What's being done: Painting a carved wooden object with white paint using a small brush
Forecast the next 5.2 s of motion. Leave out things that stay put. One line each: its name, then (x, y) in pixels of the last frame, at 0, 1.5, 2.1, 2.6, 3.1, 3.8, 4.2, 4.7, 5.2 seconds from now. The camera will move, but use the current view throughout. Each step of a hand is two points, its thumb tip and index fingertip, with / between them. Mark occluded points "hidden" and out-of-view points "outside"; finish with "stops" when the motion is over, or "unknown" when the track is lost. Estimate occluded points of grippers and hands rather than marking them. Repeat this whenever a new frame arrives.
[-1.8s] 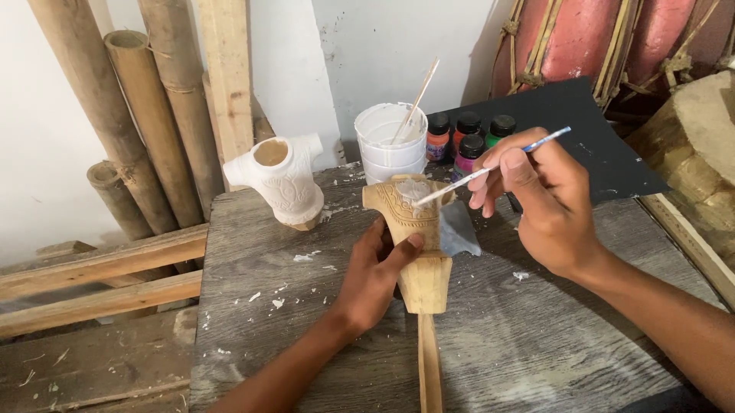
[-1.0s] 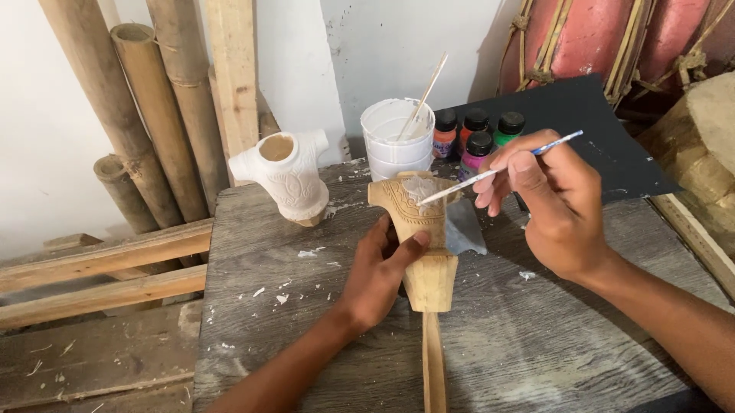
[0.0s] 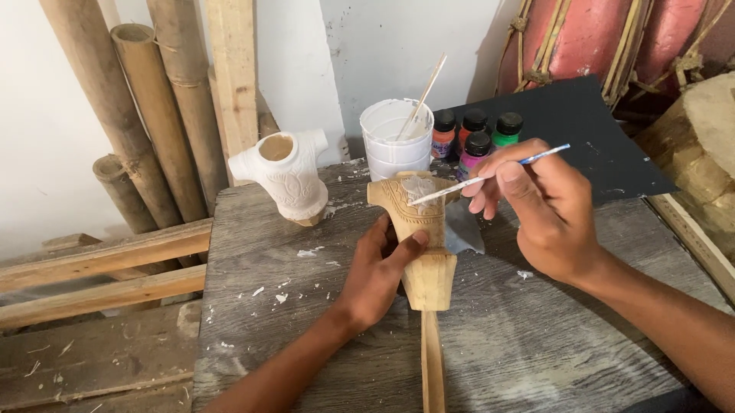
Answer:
small paintbrush with blue and white handle: (488, 176) (488, 187) (481, 194) (488, 188) (485, 189) stops
right hand: (507, 172)/(484, 178) (502, 188)/(478, 188) (492, 195)/(471, 192) (504, 191)/(482, 188) (500, 191)/(477, 185) (493, 193)/(475, 193) stops

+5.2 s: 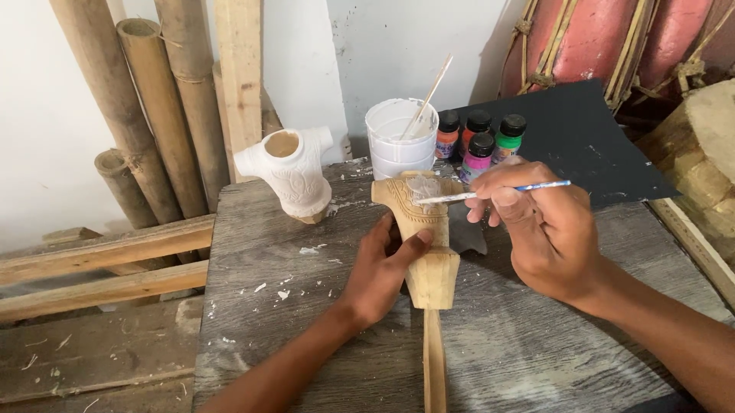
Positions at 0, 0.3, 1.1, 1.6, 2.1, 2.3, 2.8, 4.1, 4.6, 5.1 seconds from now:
small paintbrush with blue and white handle: (491, 193) (496, 192) (490, 194) (491, 194) (492, 193) (497, 190) (498, 188) (502, 181) stops
right hand: (506, 195)/(484, 197) (508, 195)/(489, 198) (503, 197)/(483, 197) (506, 197)/(487, 196) (504, 197)/(485, 194) (511, 189)/(491, 189) (513, 186)/(490, 189) (512, 179)/(490, 181) (516, 177)/(493, 184) (520, 175)/(497, 179)

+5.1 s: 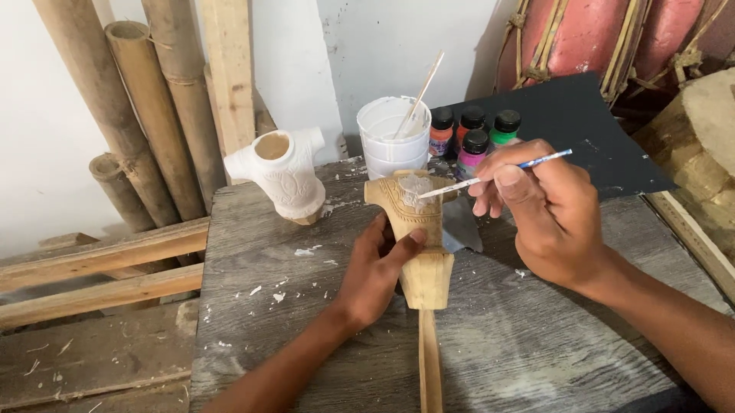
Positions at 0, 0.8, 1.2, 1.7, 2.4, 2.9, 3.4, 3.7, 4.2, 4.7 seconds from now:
right hand: (508, 173)/(487, 178) (506, 163)/(486, 171) (498, 174)/(476, 180) (505, 176)/(478, 181) (503, 173)/(481, 176) (499, 175)/(477, 180) (499, 174)/(476, 182) (495, 175)/(470, 179) (496, 168)/(474, 173) (504, 168)/(482, 174)

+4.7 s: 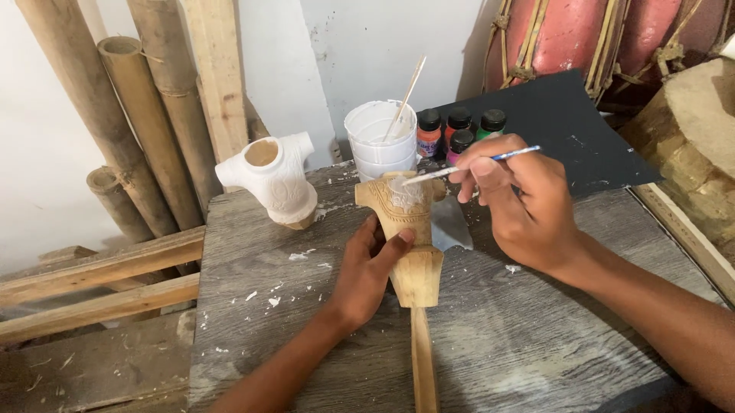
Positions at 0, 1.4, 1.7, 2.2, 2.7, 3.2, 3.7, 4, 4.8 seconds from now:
small paintbrush with blue and white handle: (471, 166) (472, 155) (483, 167) (485, 163) (479, 158) (484, 169) (473, 182) (481, 181) (484, 188)
left hand: (410, 231)/(417, 212) (410, 232)/(416, 217) (410, 232)/(418, 215) (409, 232)/(415, 215) (407, 234)/(413, 220) (402, 231)/(412, 214) (406, 231)/(412, 210) (400, 230)/(417, 222) (402, 228)/(398, 211)
right hand: (481, 164)/(463, 171) (485, 152)/(468, 160) (498, 158)/(479, 172) (495, 156)/(476, 171) (491, 154)/(473, 164) (497, 163)/(478, 172) (488, 188)/(463, 188) (499, 182)/(474, 187) (499, 192)/(482, 199)

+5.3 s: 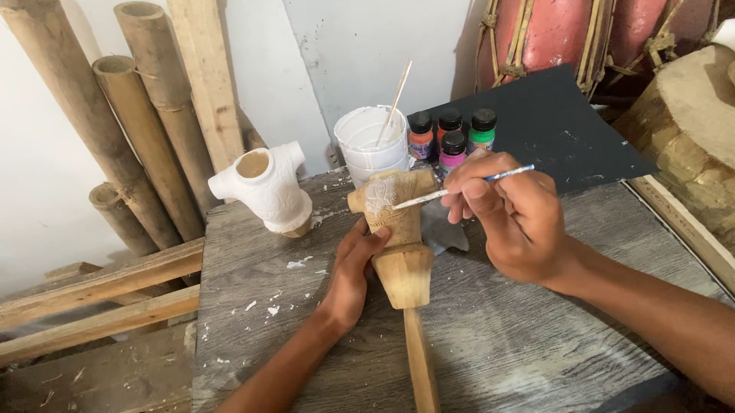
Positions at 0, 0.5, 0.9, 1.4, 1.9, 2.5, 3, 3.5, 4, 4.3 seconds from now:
small paintbrush with blue and white handle: (463, 188) (461, 185) (467, 175) (467, 173) (466, 172) (464, 172) (466, 171) (467, 169) (463, 173) (460, 175)
right hand: (478, 189)/(461, 199) (474, 186)/(451, 188) (480, 174)/(457, 179) (476, 171)/(457, 178) (477, 170)/(455, 177) (477, 169)/(455, 178) (479, 168)/(458, 174) (479, 165)/(460, 174) (477, 172)/(456, 179) (471, 171)/(453, 181)

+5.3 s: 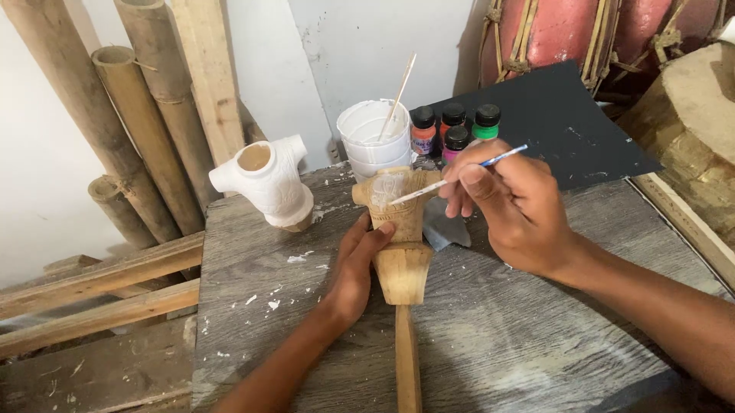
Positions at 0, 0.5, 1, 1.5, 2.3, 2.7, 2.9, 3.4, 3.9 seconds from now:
small paintbrush with blue and white handle: (458, 176) (466, 172) (462, 169) (464, 166) (481, 153) (449, 102) (411, 101) (425, 94) (439, 88)
left hand: (388, 224)/(404, 209) (388, 226)/(403, 205) (387, 225)/(401, 211) (387, 225)/(403, 209) (387, 224)/(393, 206) (387, 227)/(392, 208) (385, 226)/(394, 206) (384, 229)/(385, 207) (387, 224)/(401, 211)
right hand: (471, 175)/(451, 183) (477, 168)/(459, 179) (474, 165)/(452, 173) (476, 161)/(454, 174) (492, 151)/(474, 159) (456, 93)/(444, 101) (412, 78)/(415, 97) (389, 129)/(386, 127) (471, 41)/(460, 59)

